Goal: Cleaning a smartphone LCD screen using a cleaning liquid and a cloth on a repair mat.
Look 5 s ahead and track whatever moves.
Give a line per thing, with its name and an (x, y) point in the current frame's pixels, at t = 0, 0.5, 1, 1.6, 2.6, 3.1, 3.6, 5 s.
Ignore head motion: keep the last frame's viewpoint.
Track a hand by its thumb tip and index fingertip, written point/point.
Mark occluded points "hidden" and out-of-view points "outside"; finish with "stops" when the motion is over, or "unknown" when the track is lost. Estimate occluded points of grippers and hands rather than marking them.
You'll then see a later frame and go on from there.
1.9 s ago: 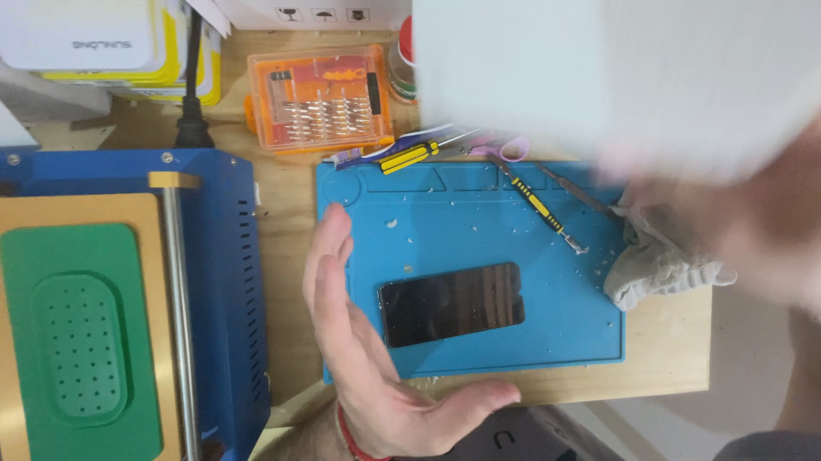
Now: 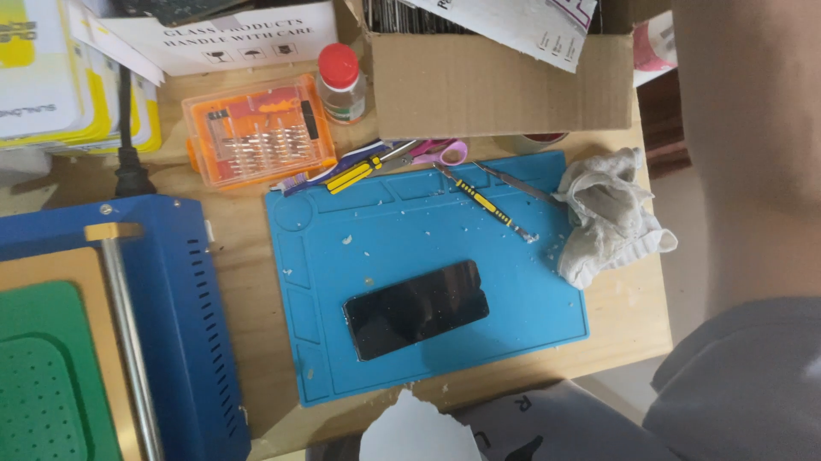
white paper wipe: hidden (500, 448) (425, 413) (441, 304) (446, 307) (445, 304) (440, 308) (422, 318)
clear spray bottle with pink label: (654, 45) (654, 45) (661, 79) (519, 398) (532, 381) (506, 396) (524, 392) hidden

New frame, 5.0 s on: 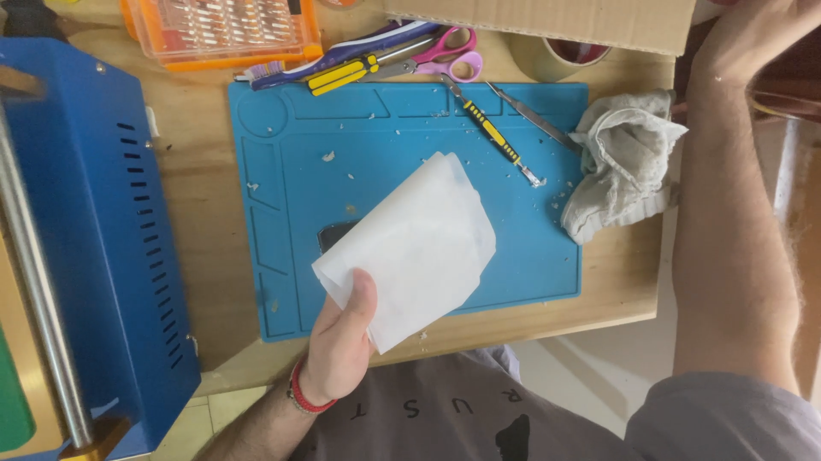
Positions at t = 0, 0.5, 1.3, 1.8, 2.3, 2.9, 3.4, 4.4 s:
white paper wipe: (413, 250) (453, 273) (561, 287) (375, 234) (343, 261) (360, 243) (387, 248) (398, 238)
left hand: (361, 274)/(389, 220) (403, 274)/(450, 256) (371, 289)/(328, 219) (346, 278)/(278, 198) (338, 286)/(264, 197) (321, 302)/(281, 204) (329, 298)/(286, 205) (344, 284)/(341, 216)

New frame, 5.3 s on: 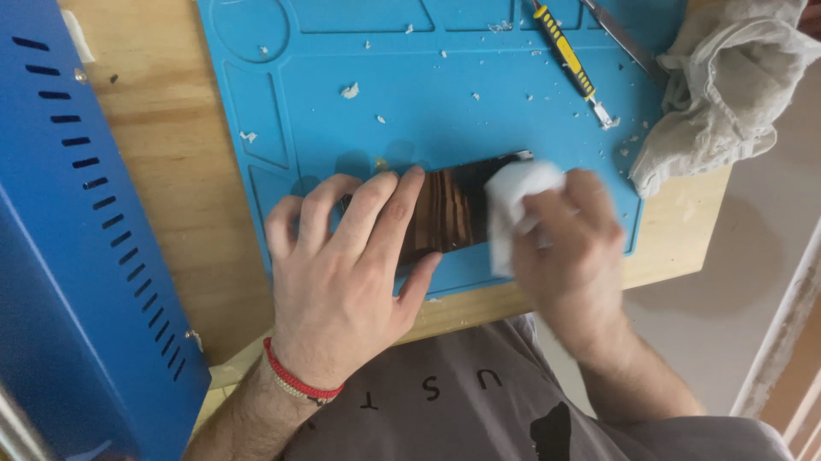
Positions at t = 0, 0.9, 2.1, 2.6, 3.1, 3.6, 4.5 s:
white paper wipe: (518, 202) (432, 243) (587, 153) (587, 191) (483, 240) (545, 225) (541, 225)
left hand: (436, 248)/(416, 169) (432, 280)/(414, 170) (420, 288)/(370, 145) (423, 274)/(393, 154) (429, 262)/(394, 157) (433, 260)/(412, 167) (497, 211)/(515, 148)
right hand: (520, 191)/(535, 218) (477, 227)/(465, 235) (581, 165)/(570, 156) (577, 199)/(574, 221) (513, 242)/(512, 259) (551, 226)/(542, 231) (576, 225)/(543, 240)

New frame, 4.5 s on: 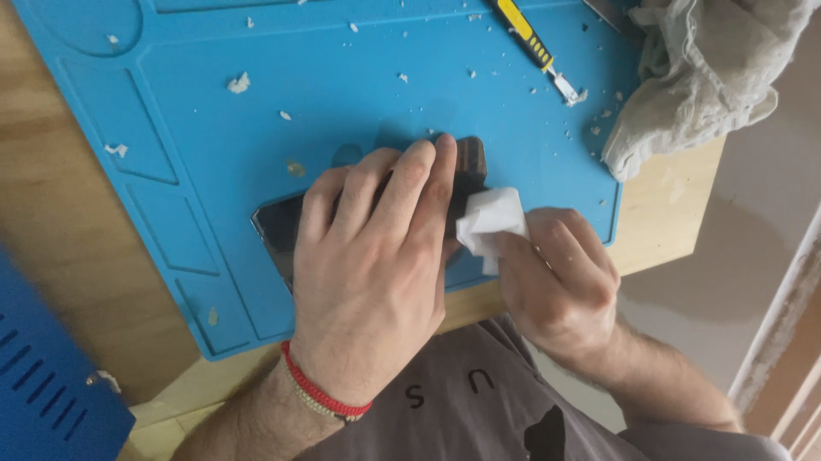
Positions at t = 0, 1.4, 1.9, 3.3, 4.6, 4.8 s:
white paper wipe: (493, 224) (511, 157) (510, 128) (525, 221) (527, 195) (352, 218)
left hand: (434, 216)/(445, 142) (440, 200)/(438, 134) (442, 205)/(441, 137) (438, 245)/(437, 130) (329, 276)/(315, 179) (325, 279)/(307, 188)
right hand: (531, 224)/(498, 241) (494, 159)/(526, 210) (491, 139)/(528, 192) (498, 212)/(547, 273) (545, 218)/(519, 232) (413, 202)/(383, 209)

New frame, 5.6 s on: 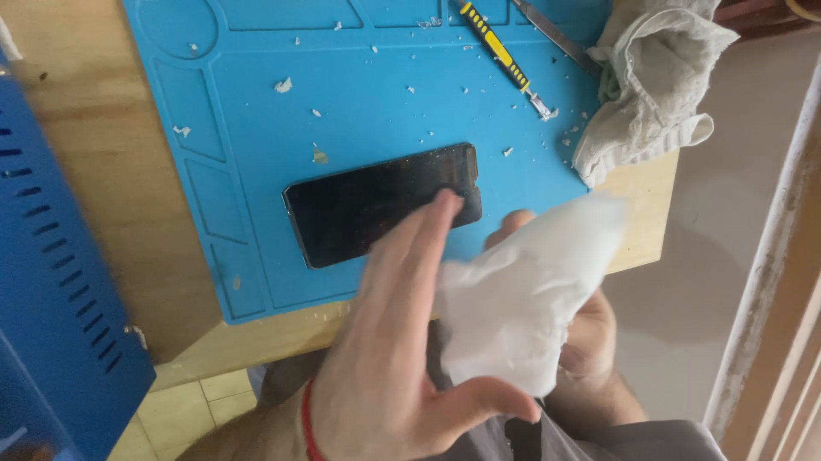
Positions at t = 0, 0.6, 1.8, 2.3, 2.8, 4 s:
white paper wipe: (529, 292) (511, 286) (434, 278) (407, 214) (452, 202) (331, 283)
clear spray bottle with pink label: hidden hidden hidden (598, 292) (534, 305) hidden
left hand: (524, 393)/(453, 220) (443, 283)/(473, 255) (423, 306)/(409, 284) (367, 243)/(421, 227) (439, 270)/(429, 157) (324, 313)/(278, 254)
right hand: (570, 255)/(554, 235) (522, 281)/(506, 265) unknown

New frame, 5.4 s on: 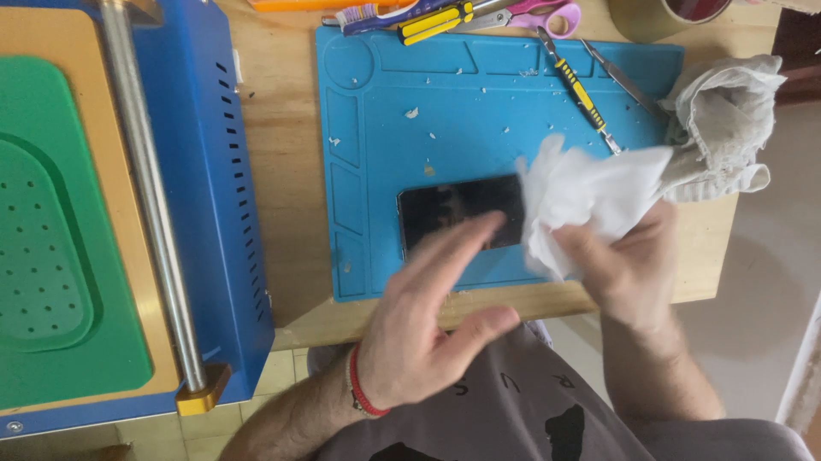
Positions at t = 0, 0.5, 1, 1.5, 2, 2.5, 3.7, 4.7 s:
white paper wipe: (588, 199) (437, 214) (453, 183) (412, 206) (463, 221) (577, 219) (496, 206) (523, 178)
left hand: (504, 311)/(483, 219) (422, 263)/(377, 177) (428, 254)/(379, 163) (426, 257)/(369, 163) (433, 256)/(377, 163) (440, 251)/(384, 160) (462, 250)/(451, 145) (484, 238)/(458, 148)
right hand: (558, 212)/(575, 216) (475, 250)/(454, 218) (468, 216)/(464, 197) (432, 244)/(434, 235) (499, 250)/(491, 246) (580, 238)/(581, 245) (470, 319)/(506, 201) (493, 304)/(542, 197)

